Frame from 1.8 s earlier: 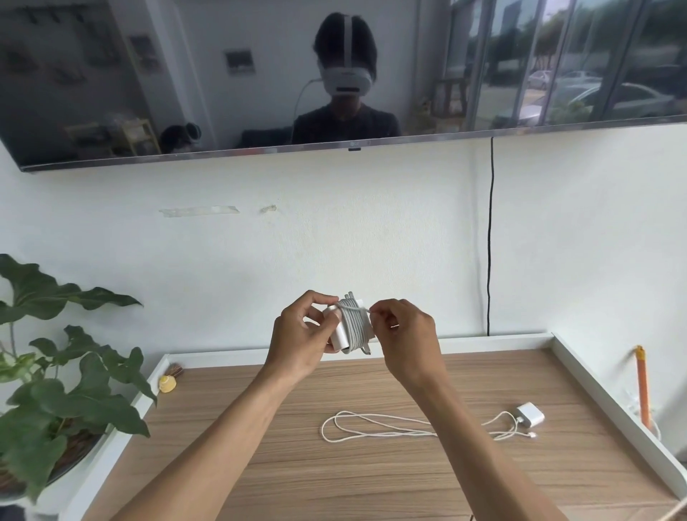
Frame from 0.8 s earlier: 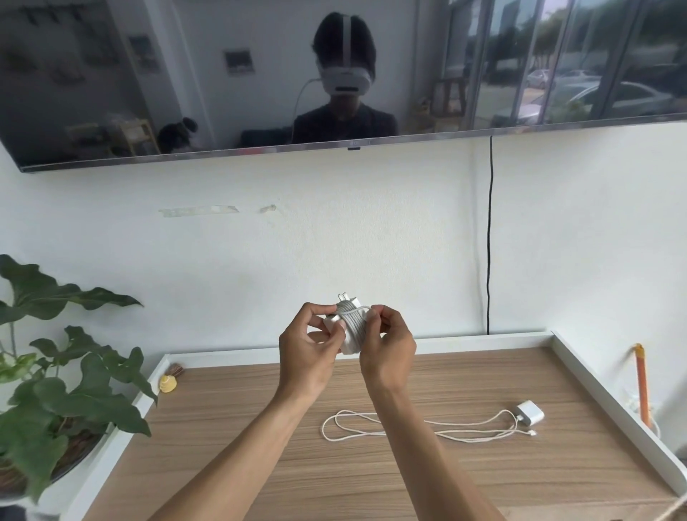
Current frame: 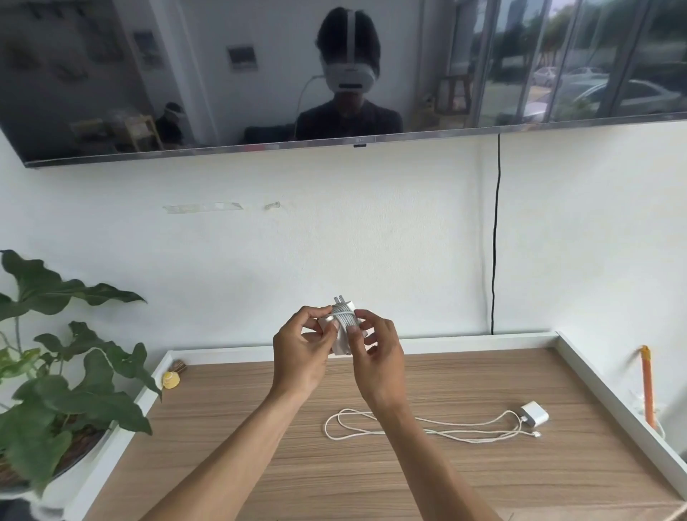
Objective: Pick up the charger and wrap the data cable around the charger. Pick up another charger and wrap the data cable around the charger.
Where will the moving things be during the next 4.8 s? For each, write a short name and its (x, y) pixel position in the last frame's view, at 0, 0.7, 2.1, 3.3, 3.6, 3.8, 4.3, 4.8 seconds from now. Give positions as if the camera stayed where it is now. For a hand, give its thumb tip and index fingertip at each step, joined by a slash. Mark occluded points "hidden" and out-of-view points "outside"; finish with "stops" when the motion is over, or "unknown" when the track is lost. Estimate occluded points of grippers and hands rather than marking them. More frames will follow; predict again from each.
white charger with grey-white cable: (342, 325) (343, 350) (297, 469) (284, 468) (284, 468) (284, 468) (284, 468) hidden
white charger with white cable: (535, 414) (535, 414) (535, 414) (535, 414) (535, 414) (534, 412) (509, 360) (491, 237)
left hand: (335, 322)/(333, 316) (327, 343)/(314, 324) (277, 468)/(280, 463) (441, 404)/(443, 406) (509, 398)/(505, 397) (532, 406)/(521, 399) (512, 359)/(507, 355) (490, 241)/(489, 232)
right hand: (354, 325)/(355, 311) (359, 339)/(343, 341) (311, 472)/(295, 468) (479, 404)/(472, 405) (545, 417)/(554, 414) (551, 422)/(543, 426) (520, 374)/(514, 362) (481, 280)/(491, 277)

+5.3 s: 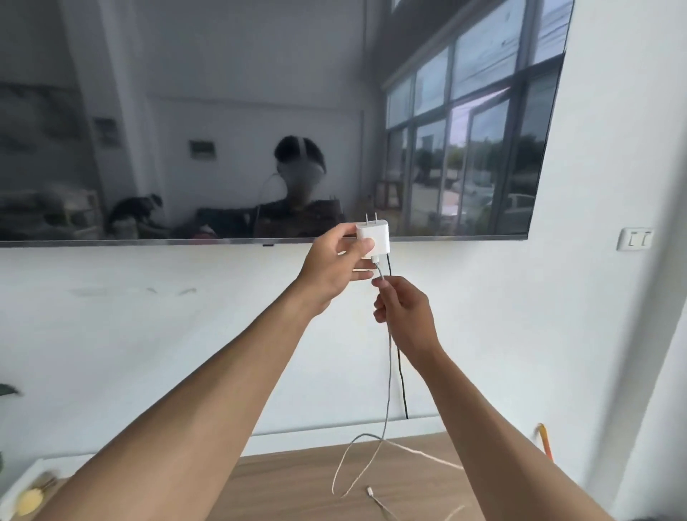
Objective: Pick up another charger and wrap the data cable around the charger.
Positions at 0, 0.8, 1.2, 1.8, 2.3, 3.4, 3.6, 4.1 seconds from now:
white charger with white cable: (372, 238) (388, 316) (414, 289) (464, 306) (475, 325) (506, 290) (513, 296) (514, 334)
left hand: (370, 243)/(367, 233) (390, 311)/(395, 318) (411, 284)/(411, 296) (471, 295)/(477, 306) (485, 323)/(478, 322) (508, 283)/(501, 297) (515, 290)/(511, 302) (523, 324)/(522, 324)
right hand: (384, 282)/(371, 288) (410, 278)/(405, 294) (438, 295)/(436, 312) (470, 311)/(475, 319) (482, 296)/(484, 307) (527, 321)/(520, 325) (529, 326)/(523, 333) (514, 331)/(530, 343)

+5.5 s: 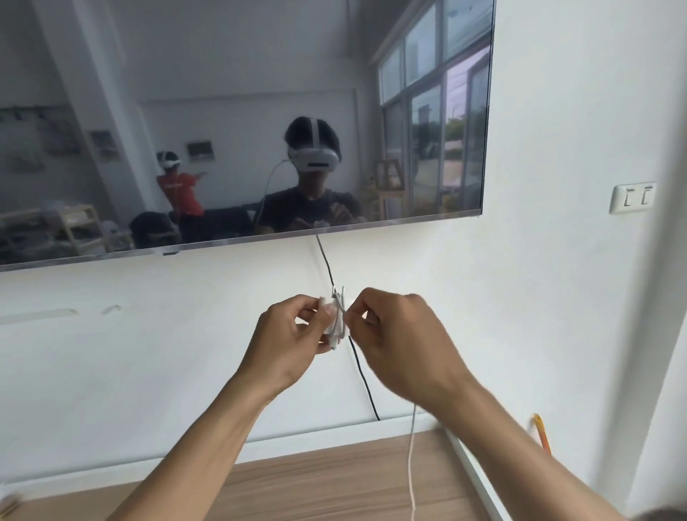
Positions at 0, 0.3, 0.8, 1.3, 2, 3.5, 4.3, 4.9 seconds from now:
white charger with white cable: (334, 319) (345, 322) (365, 327) (369, 332) (350, 349) (323, 348) (346, 400) (320, 370)
left hand: (330, 304)/(335, 313) (337, 316)/(341, 312) (361, 312)/(366, 311) (357, 321)/(371, 321) (331, 342)/(345, 326) (310, 347)/(313, 340) (321, 395)/(338, 380) (298, 368)/(312, 363)
right hand: (350, 311)/(353, 327) (358, 312)/(355, 320) (380, 323)/(372, 323) (377, 311)/(373, 316) (343, 322)/(342, 328) (324, 387)/(331, 410) (333, 351)/(335, 367) (311, 408)/(333, 443)

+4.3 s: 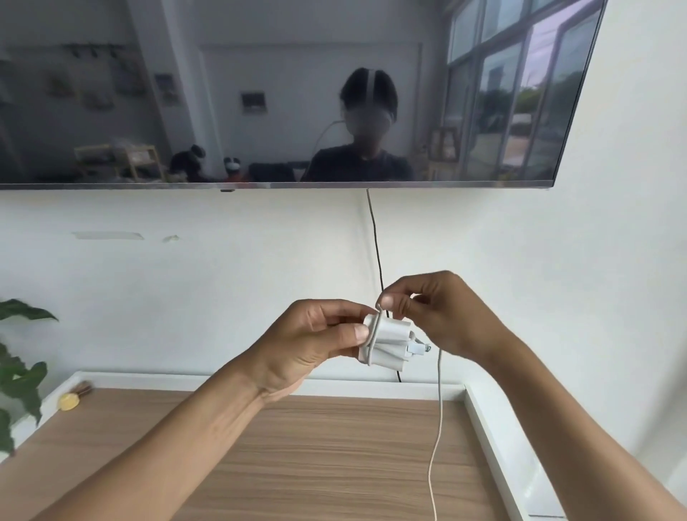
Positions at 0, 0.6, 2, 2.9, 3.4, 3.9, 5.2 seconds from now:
white charger with white cable: (386, 342) (362, 313) (368, 336) (346, 351) (358, 385) (350, 359) (331, 376)
left hand: (365, 330)/(380, 322) (341, 307)/(355, 306) (353, 329)/(363, 324) (340, 346)/(338, 339) (343, 380)/(347, 369) (322, 354)/(351, 354) (314, 368)/(326, 361)
right hand: (378, 295)/(378, 311) (349, 345)/(366, 380) (384, 353)/(376, 361) (345, 355)/(347, 367) (350, 329)/(357, 342) (382, 324)/(374, 356) (326, 338)/(326, 349)

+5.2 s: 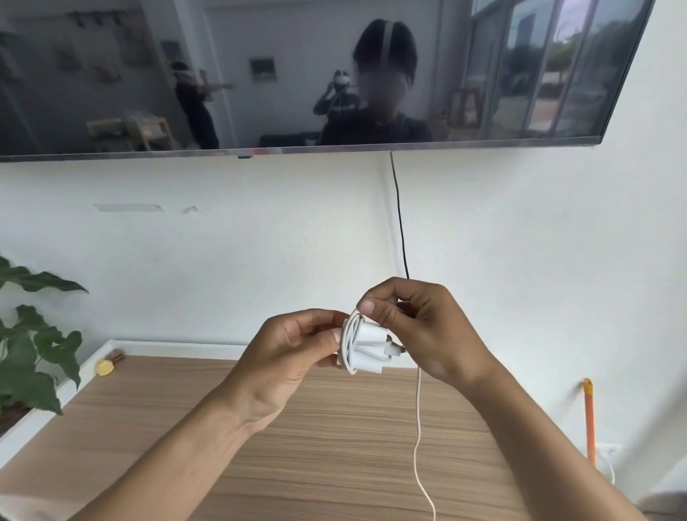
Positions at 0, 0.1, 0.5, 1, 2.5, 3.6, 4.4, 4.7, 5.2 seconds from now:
white charger with white cable: (365, 344) (362, 343) (363, 341) (366, 357) (316, 367) (306, 390) (312, 359) (317, 368) (327, 384)
left hand: (347, 336)/(358, 329) (352, 336)/(352, 329) (353, 329)/(353, 328) (355, 344)/(359, 341) (290, 359)/(315, 352) (288, 384)/(302, 370) (297, 354)/(309, 353) (307, 372)/(307, 357) (309, 376)/(325, 373)
right hand: (359, 305)/(359, 317) (366, 300)/(364, 312) (359, 303)/(354, 314) (366, 316)/(368, 329) (322, 343)/(322, 349) (322, 350)/(324, 360) (316, 393)/(330, 420) (326, 375)/(347, 393) (341, 359)/(332, 369)

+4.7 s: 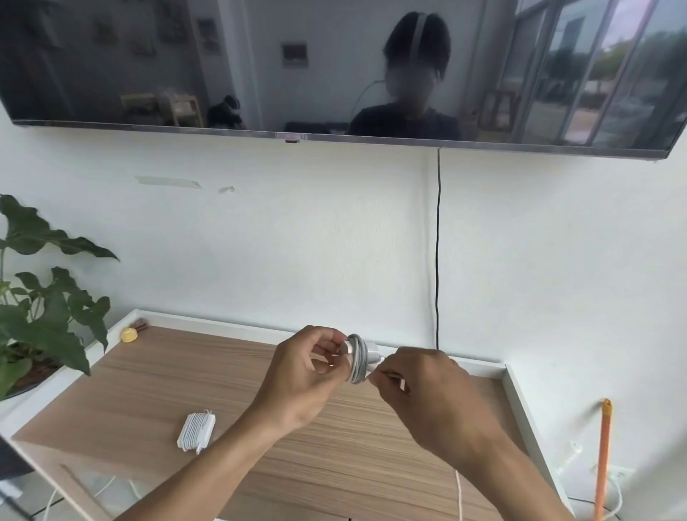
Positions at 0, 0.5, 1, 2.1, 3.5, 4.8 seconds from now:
white charger with white cable: (361, 358) (370, 375) (341, 339) (360, 359) (388, 376) (391, 361)
left hand: (348, 360)/(349, 346) (357, 365)/(369, 364) (328, 332)/(335, 333) (355, 362)/(368, 361) (385, 367)/(392, 372) (399, 386)/(384, 327)
right hand: (372, 366)/(391, 386) (381, 352)/(375, 361) (351, 387)/(347, 401) (369, 362)/(369, 384) (400, 351)/(393, 366) (416, 356)/(408, 364)

